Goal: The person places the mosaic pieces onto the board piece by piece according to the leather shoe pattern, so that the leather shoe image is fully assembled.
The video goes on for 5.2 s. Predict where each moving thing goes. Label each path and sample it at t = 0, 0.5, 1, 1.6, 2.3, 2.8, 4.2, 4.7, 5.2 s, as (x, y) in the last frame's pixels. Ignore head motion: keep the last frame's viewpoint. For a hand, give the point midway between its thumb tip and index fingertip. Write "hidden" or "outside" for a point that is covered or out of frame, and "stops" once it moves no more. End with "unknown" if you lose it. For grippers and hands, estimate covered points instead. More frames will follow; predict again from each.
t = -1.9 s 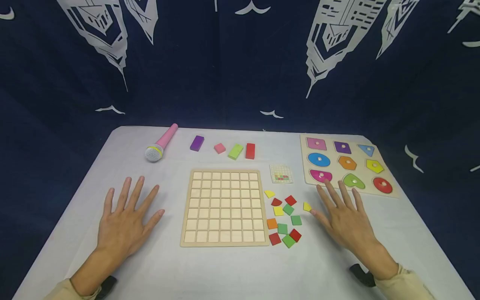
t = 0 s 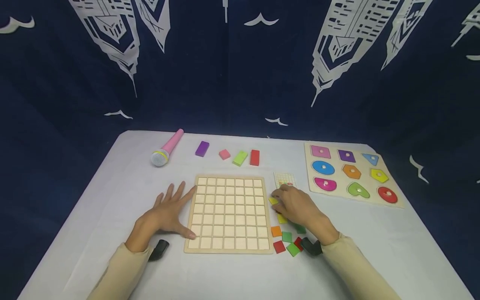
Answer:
yellow quarter-circle tile: (273, 201) (274, 196) (251, 196) (224, 204) (209, 210) stops
right hand: (277, 202) (276, 198) (256, 197) (231, 204) (216, 209) (220, 214) (315, 216) (316, 216) (307, 216)

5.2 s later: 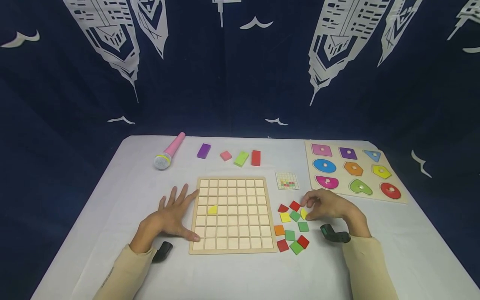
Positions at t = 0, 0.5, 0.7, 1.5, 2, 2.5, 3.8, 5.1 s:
yellow quarter-circle tile: (304, 214) (304, 212) (304, 211) (245, 197) (232, 208) stops
yellow square tile: (285, 217) (285, 217) (285, 217) (285, 217) (285, 217) (285, 217) (283, 216) (265, 212)
right hand: (308, 214) (307, 215) (308, 214) (247, 197) (236, 206) (237, 211) (282, 218) (273, 215)

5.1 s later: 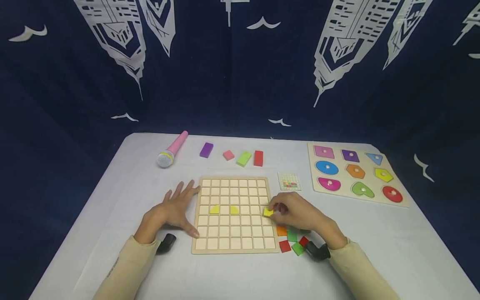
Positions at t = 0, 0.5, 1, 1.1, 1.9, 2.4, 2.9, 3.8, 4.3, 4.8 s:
yellow square tile: (268, 212) (234, 215) (225, 220) stops
orange square tile: (281, 231) (281, 231) (281, 231) (281, 231) (281, 231) (281, 231) (282, 232) (269, 221) (233, 215) (214, 220)
right hand: (275, 215) (243, 218) (232, 222) (232, 222) (238, 223) (270, 219) (286, 233) (274, 224) (238, 218) (220, 223)

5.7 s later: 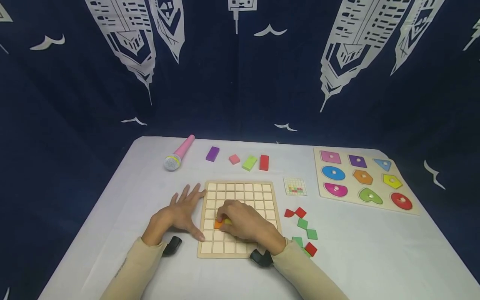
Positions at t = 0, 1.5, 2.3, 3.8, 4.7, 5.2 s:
green square tile: (302, 223) (303, 224) (299, 222) (220, 234) stops
right hand: (225, 226) (310, 232) (305, 229) (226, 236) (228, 239) (229, 243)

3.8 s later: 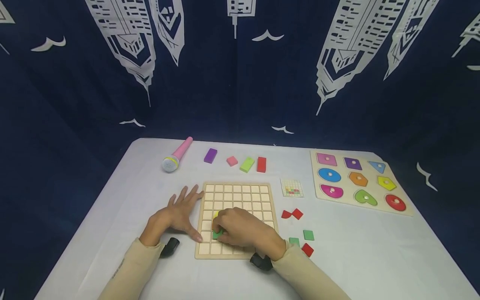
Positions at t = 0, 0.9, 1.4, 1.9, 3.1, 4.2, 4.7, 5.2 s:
red square tile: (297, 213) (297, 213) (297, 213) (297, 213) (297, 213) (297, 210) (267, 215) (231, 233)
right hand: (224, 236) (226, 239) (227, 243) (239, 236) (303, 214) (302, 212) (273, 219) (239, 235)

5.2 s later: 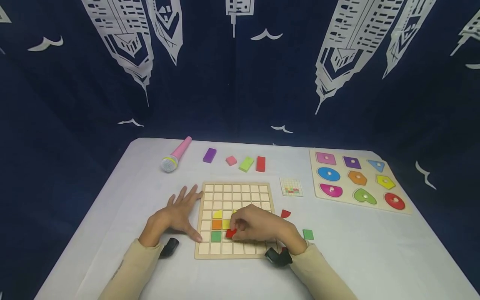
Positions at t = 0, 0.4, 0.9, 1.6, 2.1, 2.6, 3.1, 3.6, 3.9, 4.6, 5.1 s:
red square tile: (309, 249) (309, 249) (309, 249) (309, 249) (309, 249) (307, 250) (297, 240) (258, 235) (243, 239) (239, 237) (238, 237)
right hand: (239, 235) (235, 236) (236, 238) (263, 242) (307, 247) (311, 251) (300, 242) (261, 238) (248, 240) stops

